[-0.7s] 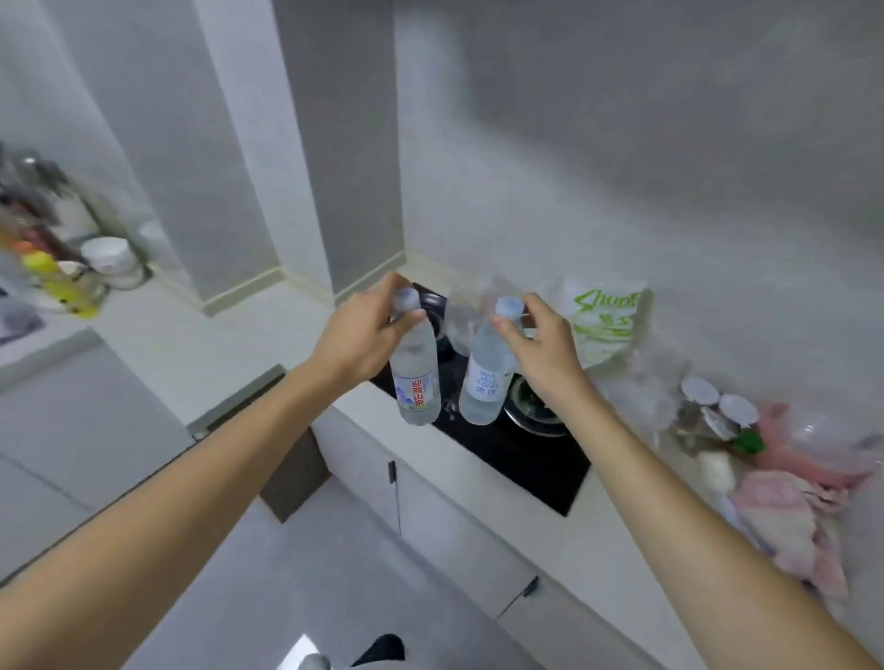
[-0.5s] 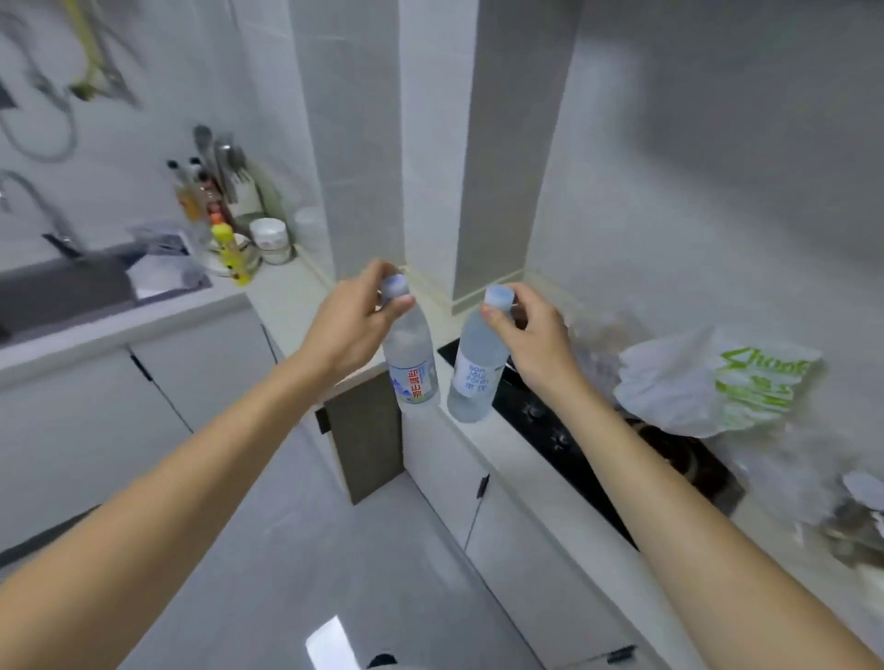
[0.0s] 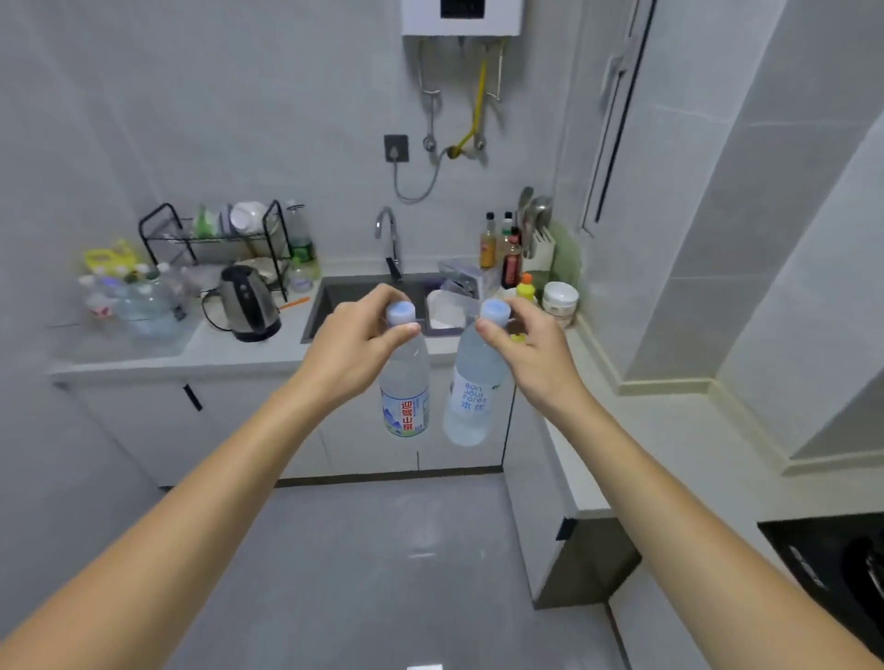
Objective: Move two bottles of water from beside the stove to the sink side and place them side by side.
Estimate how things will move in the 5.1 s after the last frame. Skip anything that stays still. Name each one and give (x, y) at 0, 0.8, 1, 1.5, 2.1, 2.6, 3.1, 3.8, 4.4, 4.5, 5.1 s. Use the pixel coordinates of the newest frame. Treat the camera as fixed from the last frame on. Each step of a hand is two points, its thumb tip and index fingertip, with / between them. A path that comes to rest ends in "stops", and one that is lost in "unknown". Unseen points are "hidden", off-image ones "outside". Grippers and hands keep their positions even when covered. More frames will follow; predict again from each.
water bottle with red and blue label: (403, 377) (72, 330) (4, 315) outside (13, 249) (48, 286) (61, 303) (67, 305) stops
water bottle with pale blue and white label: (475, 378) (148, 304) (78, 296) (37, 258) (50, 249) (76, 281) (90, 308) stops
left hand: (418, 324)/(408, 315) (41, 288)/(31, 281) outside outside (12, 235)/(4, 228) (55, 275)/(50, 270) (69, 295)/(64, 289) (73, 300)/(68, 292) (60, 305)/(65, 297) (63, 306)/(68, 296) (68, 310)/(72, 295)
right hand: (481, 319)/(484, 319) (115, 262)/(126, 269) (47, 258)/(58, 262) (11, 223)/(27, 229) (31, 229)/(47, 230) (63, 269)/(86, 267) (82, 297)/(100, 287) (87, 297)/(101, 289) (96, 296)/(100, 289) stops

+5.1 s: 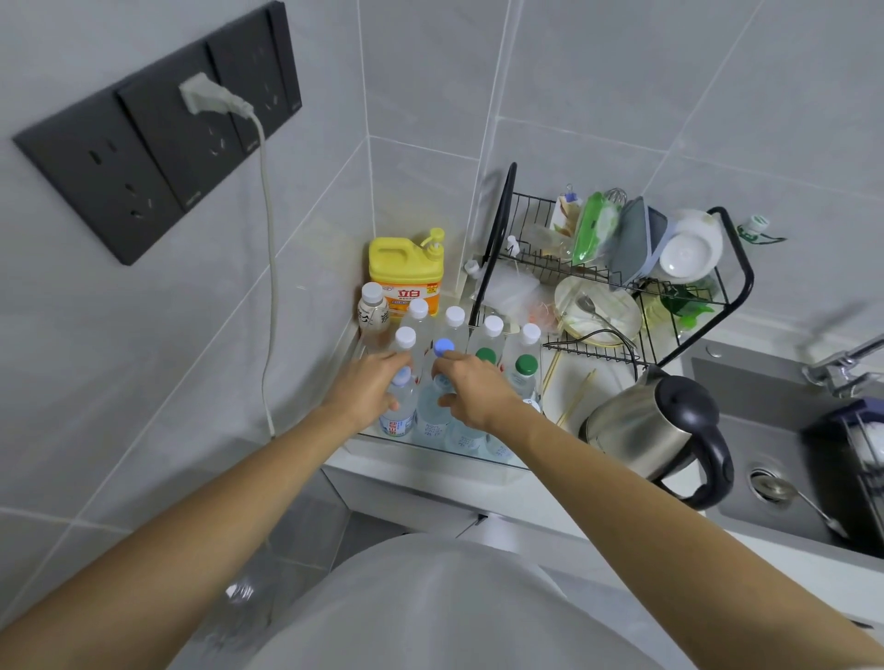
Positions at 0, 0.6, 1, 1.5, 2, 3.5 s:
left hand: (389, 406)/(399, 378) (393, 409)/(401, 377) (391, 410)/(398, 377) (394, 408)/(401, 378) (394, 410)/(402, 376) (395, 412)/(397, 357)
right hand: (444, 399)/(443, 380) (450, 399)/(443, 381) (458, 411)/(456, 376) (479, 410)/(479, 389) (473, 409)/(475, 383) (516, 414)/(527, 390)

